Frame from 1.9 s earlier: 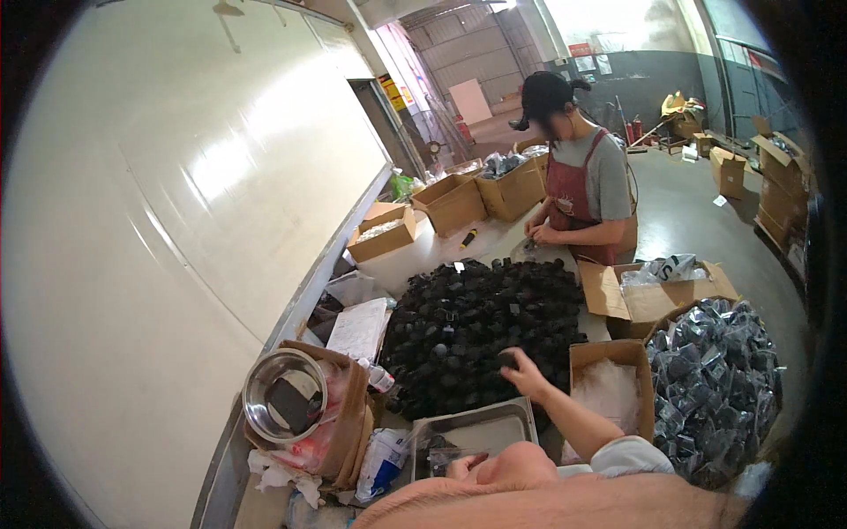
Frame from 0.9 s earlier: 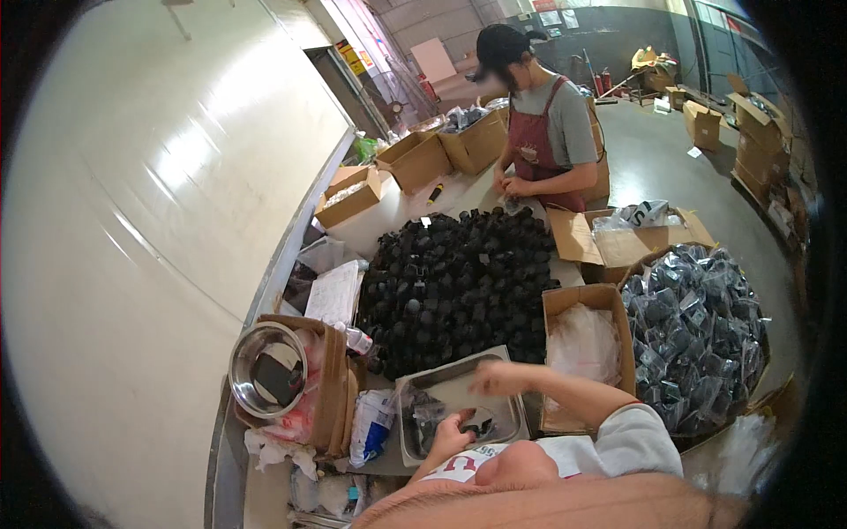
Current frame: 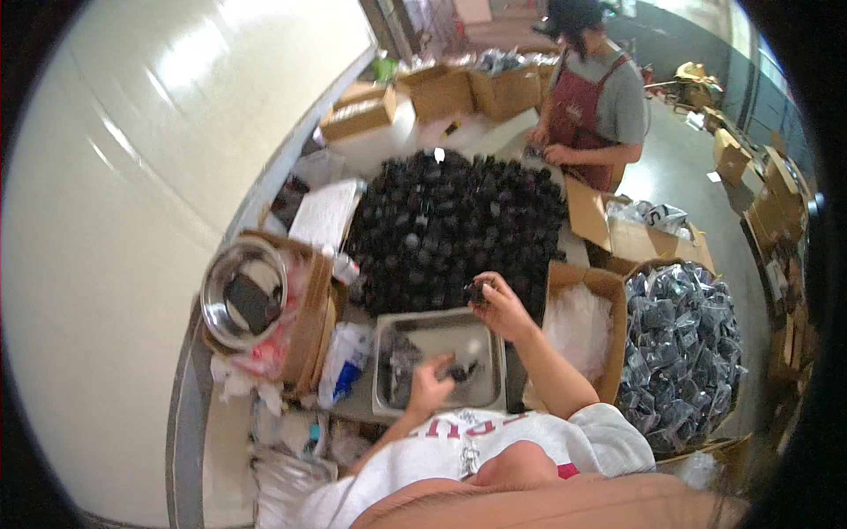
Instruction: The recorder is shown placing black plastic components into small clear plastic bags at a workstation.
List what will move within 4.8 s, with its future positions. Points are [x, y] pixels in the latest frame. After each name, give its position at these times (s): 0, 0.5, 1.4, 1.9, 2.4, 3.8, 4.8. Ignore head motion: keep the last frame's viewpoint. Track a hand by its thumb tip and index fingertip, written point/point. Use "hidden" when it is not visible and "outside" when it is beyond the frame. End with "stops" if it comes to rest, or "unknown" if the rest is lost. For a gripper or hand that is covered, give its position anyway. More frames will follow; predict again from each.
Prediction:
small clear plastic bag: [458, 370] [464, 386] [466, 384] [466, 384] [468, 384] [462, 391] [410, 369]
black plastic components: [478, 292] [464, 355] [463, 376] [465, 374] [468, 379] hidden hidden
left hand: [449, 378]/[449, 354] [463, 378]/[464, 350] [461, 385]/[462, 356] [462, 387]/[462, 357] [466, 387]/[465, 357] [458, 387]/[460, 381] [396, 353]/[388, 358]
right hand: [481, 292]/[478, 279] [470, 369]/[470, 335] [482, 377]/[471, 366] [475, 378]/[470, 363] [480, 386]/[469, 374] [474, 386]/[470, 380] [522, 366]/[523, 359]

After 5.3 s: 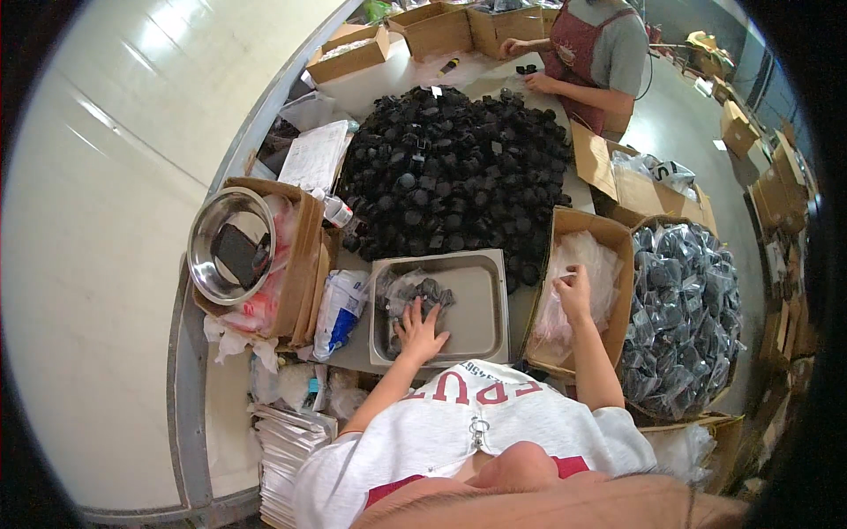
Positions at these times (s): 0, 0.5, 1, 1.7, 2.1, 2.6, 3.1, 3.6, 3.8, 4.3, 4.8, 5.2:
small clear plastic bag: hidden [586, 288] [506, 299] [494, 305] [485, 326] [478, 336] [451, 347] [434, 336] [444, 338] [431, 337] [421, 316] [416, 330]
black plastic components: hidden hidden hidden hidden hidden hidden hidden [499, 221] [440, 295] [437, 326] [426, 320] [420, 339]
left hand: [447, 336]/[436, 308] [486, 335]/[483, 316] [486, 320]/[501, 321] [493, 325]/[501, 328] [491, 323]/[494, 326] [476, 332]/[472, 335] [428, 351]/[446, 342] [420, 334]/[429, 315] [434, 332]/[441, 310] [433, 341]/[445, 312] [420, 332]/[430, 307] [423, 329]/[434, 305]
right hand: [558, 280]/[565, 271] [581, 277]/[584, 281] [499, 330]/[499, 301] [491, 344]/[489, 300] [500, 329]/[500, 308] [487, 346]/[485, 339] [491, 247]/[492, 226] [492, 233]/[500, 208] [454, 301]/[449, 272] [457, 340]/[455, 342] [450, 244]/[458, 228] [431, 289]/[436, 281]

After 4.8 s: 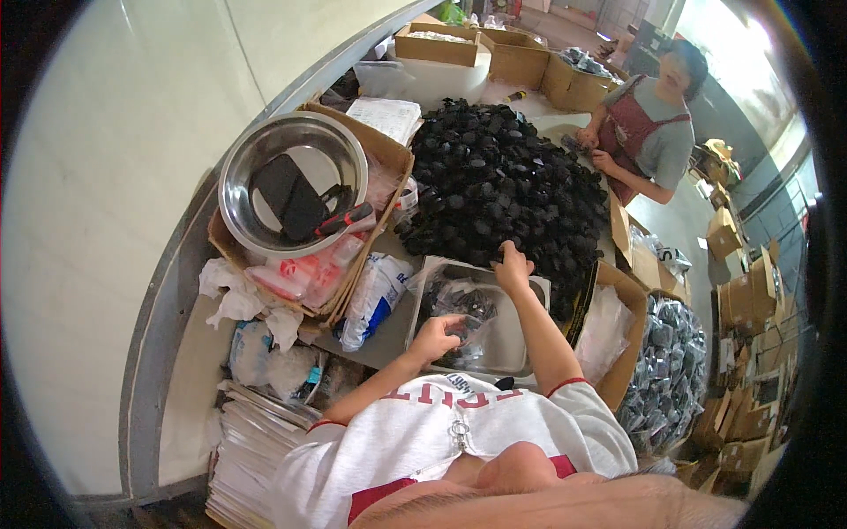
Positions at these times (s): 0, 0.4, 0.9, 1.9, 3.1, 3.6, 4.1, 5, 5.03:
small clear plastic bag: [467, 324] [465, 337] [465, 343] [468, 355] [472, 353] [446, 340] [442, 312] stops
small clear plastic bag: hidden hidden hidden hidden hidden hidden [482, 322] [473, 347] [470, 347]
black plastic components: [463, 329] [458, 347] hidden hidden hidden hidden hidden hidden hidden
black plastic components: hidden [487, 309] [467, 326] hidden hidden hidden hidden hidden hidden
left hand: [457, 340]/[468, 317] [465, 338]/[477, 316] [460, 343]/[475, 323] [452, 344]/[457, 339] [439, 328]/[424, 336] [455, 334]/[453, 310] [474, 339]/[480, 322] [464, 328]/[461, 336] [464, 328]/[461, 337]
right hand: [493, 261]/[505, 248] [491, 300]/[495, 293] [476, 333]/[471, 326] [473, 358]/[475, 351] [499, 352]/[499, 349] [586, 310]/[587, 311] [514, 313]/[513, 312] [483, 344]/[487, 334] [477, 349]/[481, 337]

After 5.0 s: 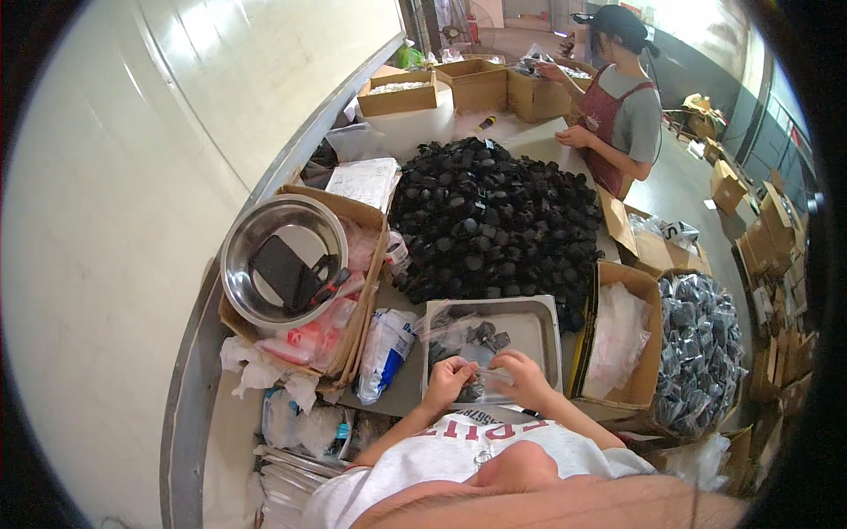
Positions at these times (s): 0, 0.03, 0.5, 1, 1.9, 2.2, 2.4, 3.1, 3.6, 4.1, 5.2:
small clear plastic bag: [487, 380] [484, 380] [490, 358] [490, 352] [479, 359] [484, 359] [501, 391] [492, 378] [499, 385] [503, 381] [484, 363]
black plastic components: hidden hidden hidden hidden hidden hidden hidden [485, 285] [504, 245] [509, 364] [486, 385]
left hand: [475, 364]/[476, 372] [475, 364]/[475, 372] [485, 368]/[486, 379] [488, 371]/[496, 376] [489, 375]/[489, 382] [495, 385]/[493, 383] [503, 397]/[497, 397] [465, 378]/[473, 374] [476, 384]/[492, 375] [494, 383]/[498, 366] [479, 393]/[487, 367]
right hand: [495, 375]/[497, 364] [490, 381]/[491, 369] [494, 379]/[496, 375] [497, 374]/[497, 370] [498, 378]/[493, 370] [502, 383]/[496, 381] [506, 379]/[501, 375] [483, 297]/[481, 279] [495, 250]/[505, 238] [510, 377]/[509, 345] [498, 283]/[493, 261]

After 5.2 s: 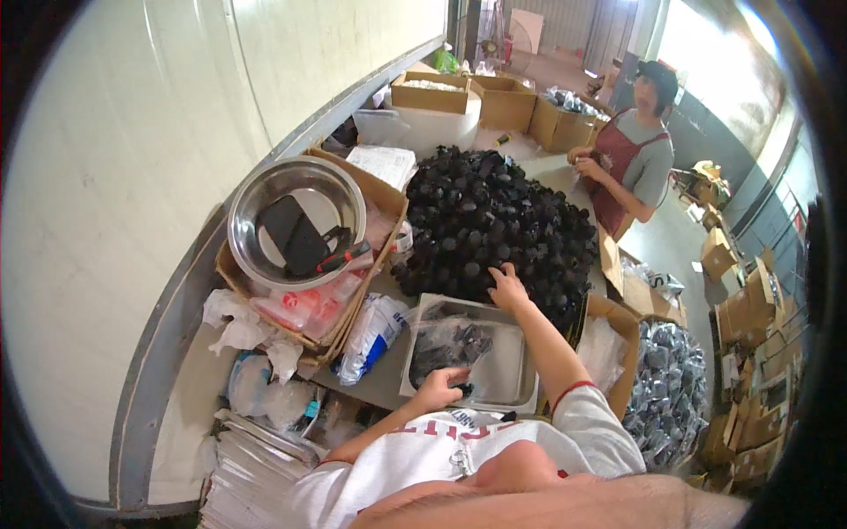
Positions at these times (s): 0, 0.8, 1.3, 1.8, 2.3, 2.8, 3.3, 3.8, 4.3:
small clear plastic bag: [466, 366] [473, 368] [469, 370] [471, 361] [477, 369] [491, 371] [483, 388] [451, 341] [451, 341]
black plastic components: hidden [494, 325] [489, 351] [471, 347] [466, 349] hidden hidden hidden hidden
left hand: [456, 394]/[467, 370] [461, 368]/[472, 349] [464, 367]/[479, 345] [469, 359]/[485, 329] [467, 362]/[481, 337] [468, 370]/[476, 367] [483, 376]/[478, 373] [432, 315]/[425, 316] [463, 367]/[469, 337]
right hand: [491, 293]/[491, 271] [502, 325]/[503, 307] [491, 359]/[488, 333] [487, 351]/[486, 346] [478, 360]/[477, 358] [509, 378]/[511, 372] [490, 383]/[493, 376] [561, 356]/[562, 354] [570, 349]/[566, 352]

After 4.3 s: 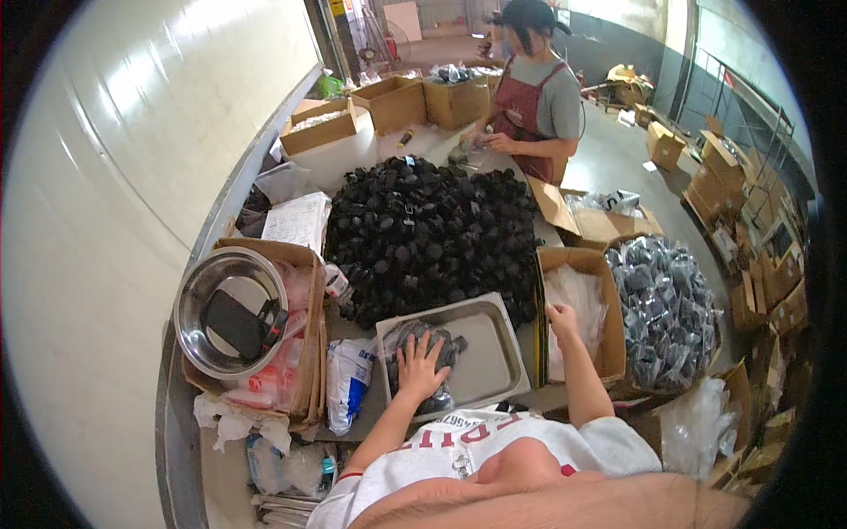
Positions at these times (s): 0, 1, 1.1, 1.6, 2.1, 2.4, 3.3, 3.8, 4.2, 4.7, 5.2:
small clear plastic bag: hidden [442, 356] [441, 361] [441, 362] [438, 376] [452, 382] [457, 363] [454, 379] [445, 369] [444, 361] [443, 355]
black plastic components: hidden hidden hidden hidden hidden hidden [464, 306] [447, 359] [444, 365] stops
left hand: [447, 373]/[440, 343] [450, 364]/[463, 365] [453, 368]/[462, 371] [463, 375]/[458, 382] [423, 364]/[421, 369] [431, 382]/[440, 376] [439, 373]/[445, 352] [450, 373]/[446, 345] [451, 377]/[443, 352] [433, 377]/[431, 351] [437, 376]/[436, 349]
right hand: [545, 310]/[544, 314] [455, 386]/[450, 348] [455, 390]/[446, 351] [467, 378]/[461, 366] [458, 394]/[458, 387] [461, 373]/[455, 365] [473, 307]/[462, 295] [461, 367]/[452, 341] [463, 374]/[455, 376] [442, 289]/[430, 271] [476, 288]/[470, 280]

